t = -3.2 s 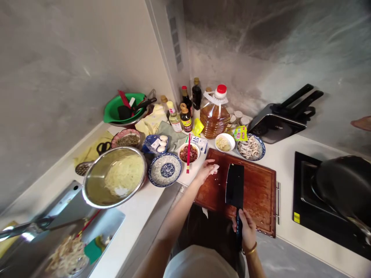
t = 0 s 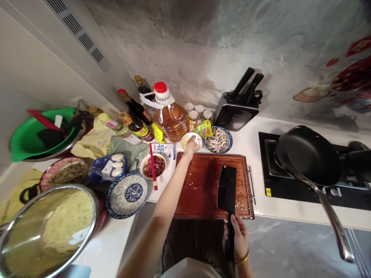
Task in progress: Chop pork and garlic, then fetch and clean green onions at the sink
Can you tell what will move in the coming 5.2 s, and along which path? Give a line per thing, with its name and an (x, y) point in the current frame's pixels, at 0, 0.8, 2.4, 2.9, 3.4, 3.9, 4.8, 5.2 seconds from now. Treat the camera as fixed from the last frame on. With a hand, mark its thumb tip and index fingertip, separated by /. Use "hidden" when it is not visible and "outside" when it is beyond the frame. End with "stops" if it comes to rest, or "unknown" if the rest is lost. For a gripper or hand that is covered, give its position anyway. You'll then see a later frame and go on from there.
black cleaver: (227, 195) hidden outside outside outside outside outside outside
reddish wooden cutting board: (210, 186) (210, 183) outside outside outside stops
left hand: (195, 137)/(196, 137) (171, 207)/(171, 212) outside outside unknown

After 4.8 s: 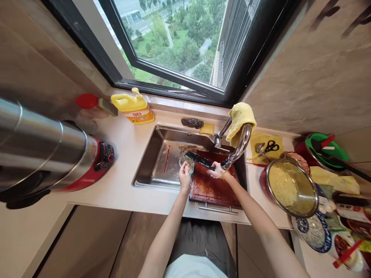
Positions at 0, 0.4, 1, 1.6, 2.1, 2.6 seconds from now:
black cleaver: (202, 161) (208, 166) (217, 176) (208, 166) (210, 168) (211, 160)
left hand: (187, 165)/(187, 161) (195, 163)/(197, 167) unknown

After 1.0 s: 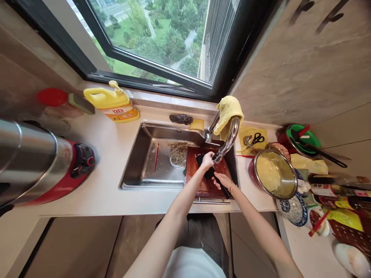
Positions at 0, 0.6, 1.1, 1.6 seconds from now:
black cleaver: (209, 171) (200, 162) (202, 163) (202, 156)
right hand: (214, 173)/(212, 179) (213, 175)/(211, 172) (217, 179)/(216, 176) (206, 162)/(205, 166)

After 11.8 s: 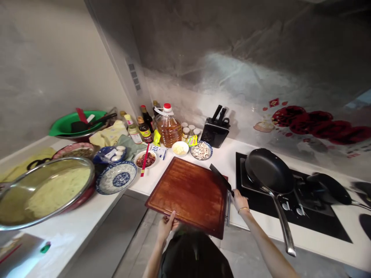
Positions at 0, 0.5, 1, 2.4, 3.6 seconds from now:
black cleaver: (220, 177) (198, 178) hidden hidden hidden
reddish wooden cutting board: (191, 193) (193, 191) (333, 236) hidden hidden
left hand: (176, 212)/(176, 219) (178, 211)/(172, 219) outside outside outside
right hand: (232, 195)/(232, 192) (208, 195)/(210, 191) outside outside outside

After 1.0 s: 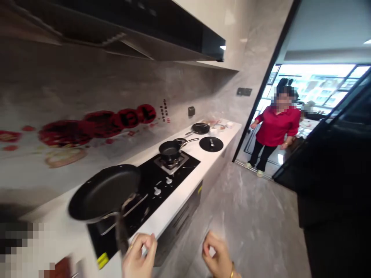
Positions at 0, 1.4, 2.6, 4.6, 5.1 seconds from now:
dark refrigerator door: hidden hidden (270, 83) (271, 83) (281, 85)
left hand: (170, 226)/(165, 237) (265, 112)/(265, 112) (266, 106)/(266, 106) (272, 107)/(271, 108) (284, 96)/(283, 95)
right hand: (206, 251)/(209, 260) (264, 113)/(263, 112) (277, 110)/(275, 111) unknown

